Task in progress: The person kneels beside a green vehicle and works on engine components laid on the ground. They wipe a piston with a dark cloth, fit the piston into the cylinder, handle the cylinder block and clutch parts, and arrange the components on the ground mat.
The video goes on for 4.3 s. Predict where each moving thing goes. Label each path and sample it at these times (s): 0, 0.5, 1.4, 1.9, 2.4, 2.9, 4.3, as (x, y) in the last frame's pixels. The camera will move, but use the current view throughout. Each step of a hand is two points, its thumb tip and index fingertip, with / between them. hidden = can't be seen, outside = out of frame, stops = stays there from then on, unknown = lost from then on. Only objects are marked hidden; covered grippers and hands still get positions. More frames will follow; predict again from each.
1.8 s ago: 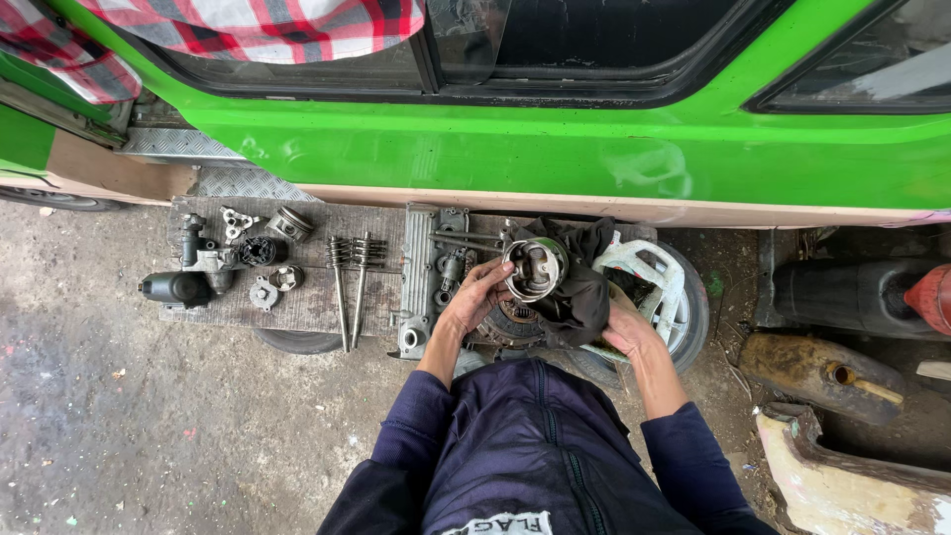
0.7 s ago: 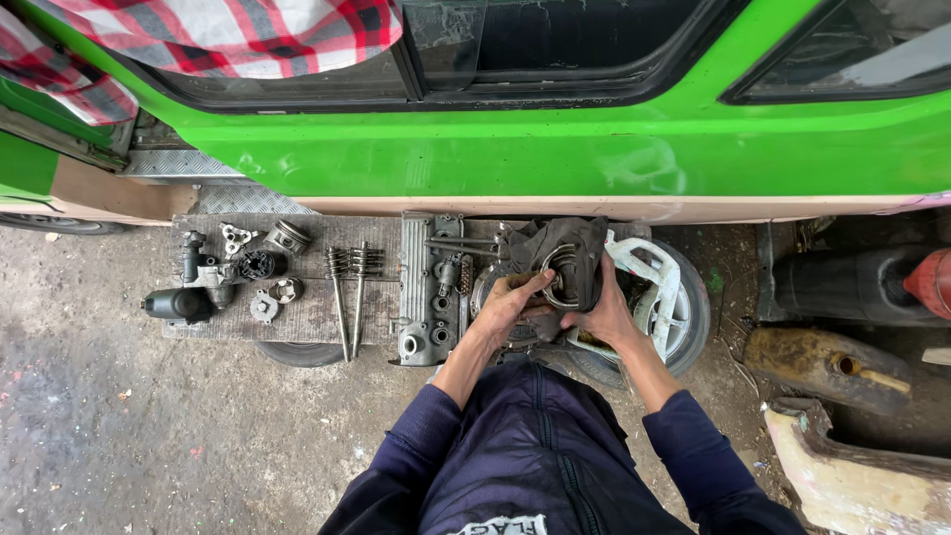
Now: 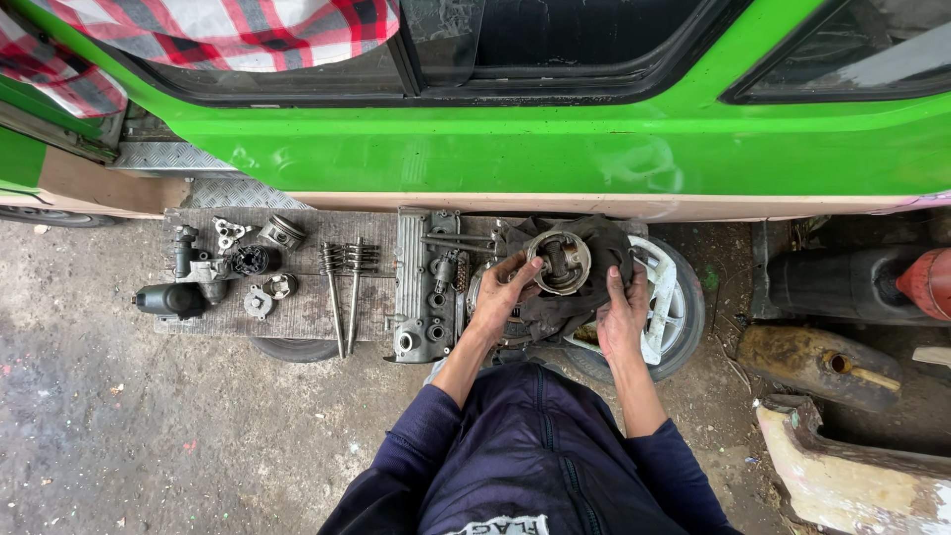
metal piston: (559, 263) (538, 254) (529, 258) (516, 259) (504, 254) (519, 254) (505, 285)
dark cloth: (585, 279) (561, 279) (565, 256) (557, 259) (564, 276) (564, 278) (555, 265)
left hand: (535, 262)/(536, 256) (538, 263)/(508, 249) (532, 274)/(500, 249) (517, 279)/(482, 251) (486, 258)/(474, 257) (514, 278)/(490, 241) (522, 313)/(479, 261)
right hand: (615, 274)/(621, 256) (568, 289)/(569, 273) (551, 288)/(545, 262) (534, 282)/(528, 260) (607, 270)/(603, 258) (568, 254)/(578, 242) (545, 347)/(561, 311)

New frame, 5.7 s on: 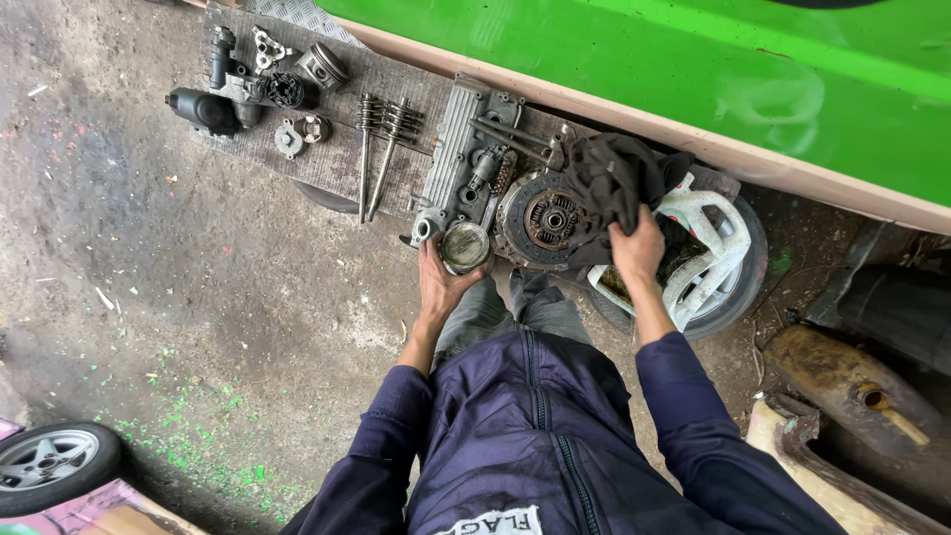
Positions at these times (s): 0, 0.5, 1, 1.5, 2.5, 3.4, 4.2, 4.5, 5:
metal piston: (464, 247) (477, 222) (456, 233) (490, 234) (532, 224) (567, 217) stops
dark cloth: (612, 186) (710, 193) (695, 193) (695, 208) stops
small metal scraper tool: hidden hidden hidden hidden (569, 279) (572, 260) (593, 245) (593, 241) (585, 255)
left hand: (487, 270)/(439, 231) (498, 251)/(457, 205) (477, 260)/(432, 215) (501, 265)/(475, 204) (528, 258)/(517, 194) (563, 253)/(568, 181) (565, 251)/(586, 183) (563, 251)/(585, 182) (550, 246)/(577, 180)
right hand: (610, 220)/(629, 206) (739, 234)/(763, 210) (670, 227)/(745, 208) (550, 258)/(568, 247) (578, 257)/(568, 262) (569, 266)/(579, 247) (590, 274)/(594, 244) (590, 270)/(595, 241) (576, 271)/(588, 247)

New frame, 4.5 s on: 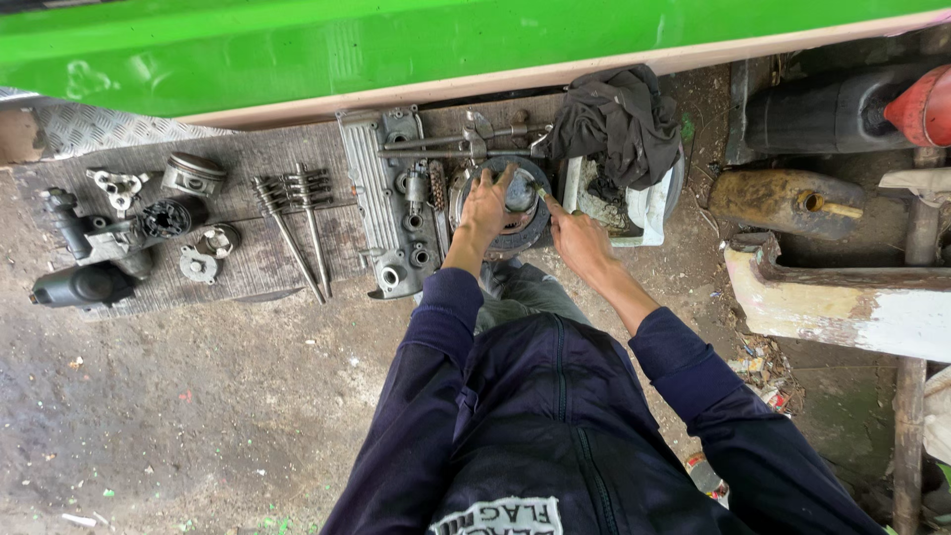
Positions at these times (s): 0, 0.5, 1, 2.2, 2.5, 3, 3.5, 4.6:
metal piston: (517, 192) (514, 196) (454, 221) (413, 224) (412, 229) (410, 226) stops
small metal scraper tool: (548, 202) (550, 219) (545, 223) (439, 242) (431, 252) (419, 248) (423, 243) (429, 236)
left hand: (528, 225)/(512, 153) (512, 226)/(504, 155) (476, 247)/(425, 193) (413, 252)/(403, 201) (411, 254)/(403, 196) (406, 250)/(404, 190) (404, 248)/(399, 196) (414, 250)/(384, 199)
right hand: (561, 228)/(550, 201) (551, 237)/(548, 210) (544, 239)/(541, 211) (444, 258)/(435, 231) (433, 268)/(428, 237) (416, 259)/(417, 233) (423, 259)/(424, 230) (429, 251)/(424, 230)

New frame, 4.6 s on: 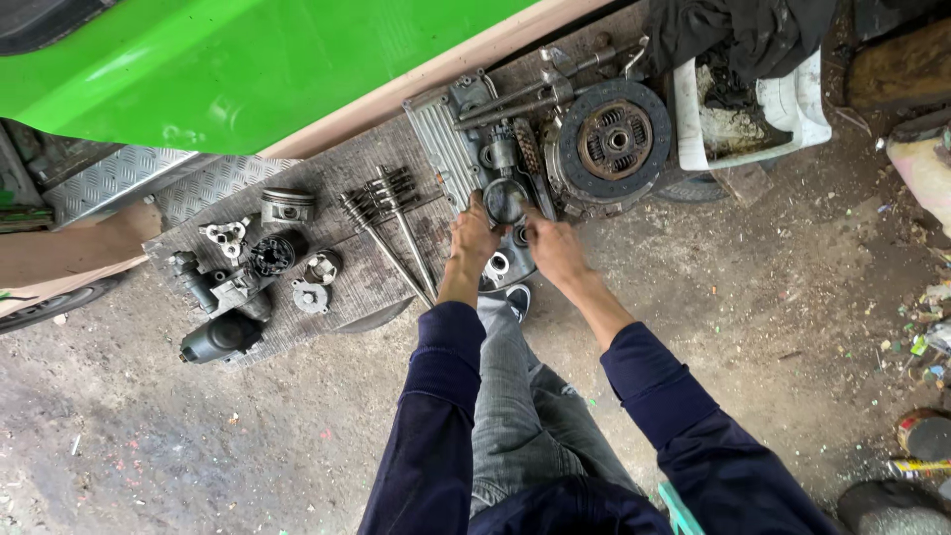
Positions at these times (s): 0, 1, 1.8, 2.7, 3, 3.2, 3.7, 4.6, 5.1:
right hand: (531, 226)/(520, 204) (533, 221)/(524, 203) (529, 224)/(518, 204) (522, 228)/(511, 199) (527, 226)/(518, 203) (527, 228)/(509, 201) (529, 225)/(519, 204) (540, 227)/(534, 206) (535, 253)/(541, 254)

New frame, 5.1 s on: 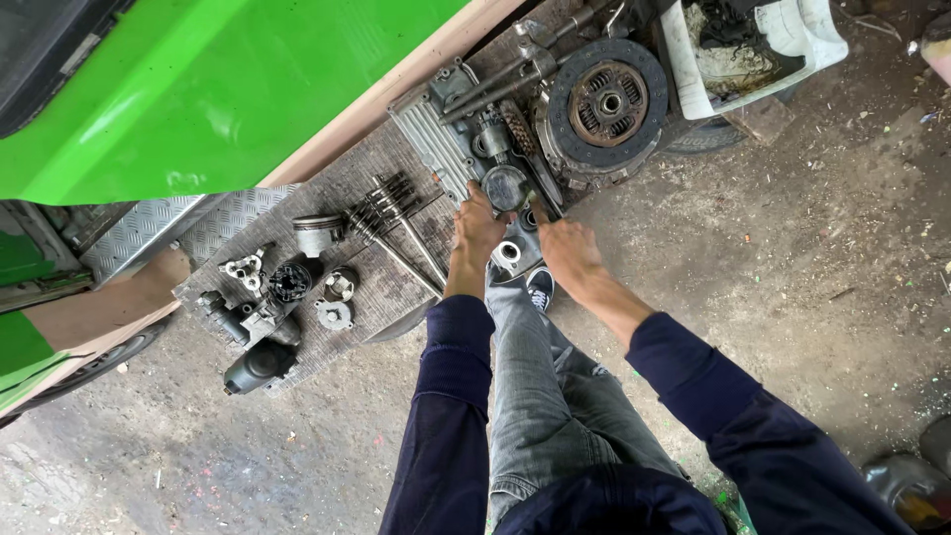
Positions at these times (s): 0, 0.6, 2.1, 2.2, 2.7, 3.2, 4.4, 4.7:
small metal scraper tool: (538, 210) (534, 212) (566, 218) (564, 199) (523, 195) (526, 201) (533, 204) (537, 191)
left hand: (516, 218)/(462, 181) (519, 214)/(470, 174) (518, 221)/(467, 181) (517, 221)/(465, 186) (512, 217)/(461, 179) (511, 220)/(463, 178) (510, 209)/(483, 182) (508, 214)/(482, 189)
right hand: (547, 235)/(553, 235) (545, 237)/(546, 229) (572, 235)/(564, 210) (566, 223)/(562, 194) (524, 220)/(519, 212) (522, 211)/(514, 191) (517, 194)/(541, 186) (529, 186)/(555, 183)

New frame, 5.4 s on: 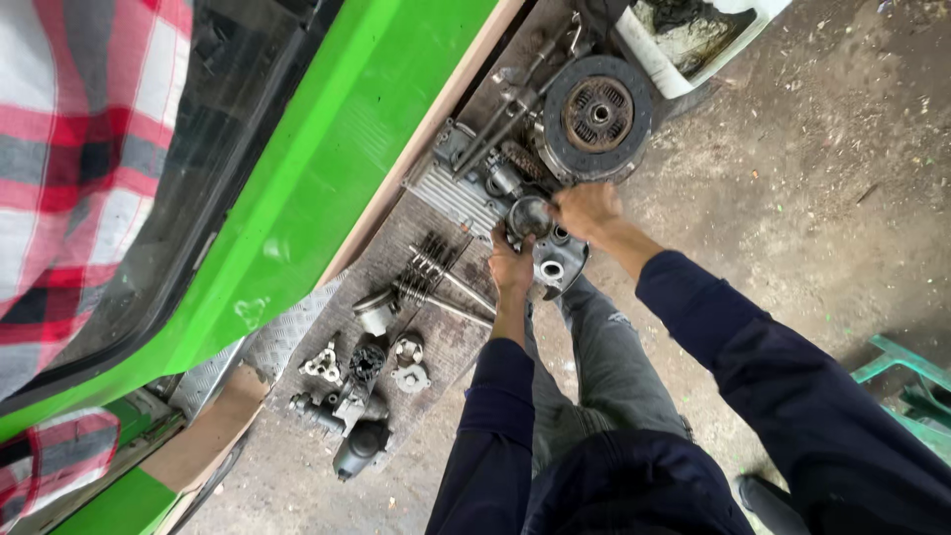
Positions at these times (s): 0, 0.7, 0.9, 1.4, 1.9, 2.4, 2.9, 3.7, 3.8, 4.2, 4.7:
small metal scraper tool: (548, 208) (543, 217) (547, 204) (552, 205) (549, 215) (566, 197) (563, 212) (537, 221) (544, 214) (539, 221) (546, 213)
right hand: (536, 210)/(559, 205) (539, 211)/(562, 211) (538, 212)/(561, 211) (542, 214)/(569, 222) (540, 209)/(566, 216) (552, 203)/(590, 210) (560, 204)/(572, 188) (544, 235)/(539, 202) (548, 237)/(543, 216) (542, 241)/(533, 213) (547, 234)/(548, 201)

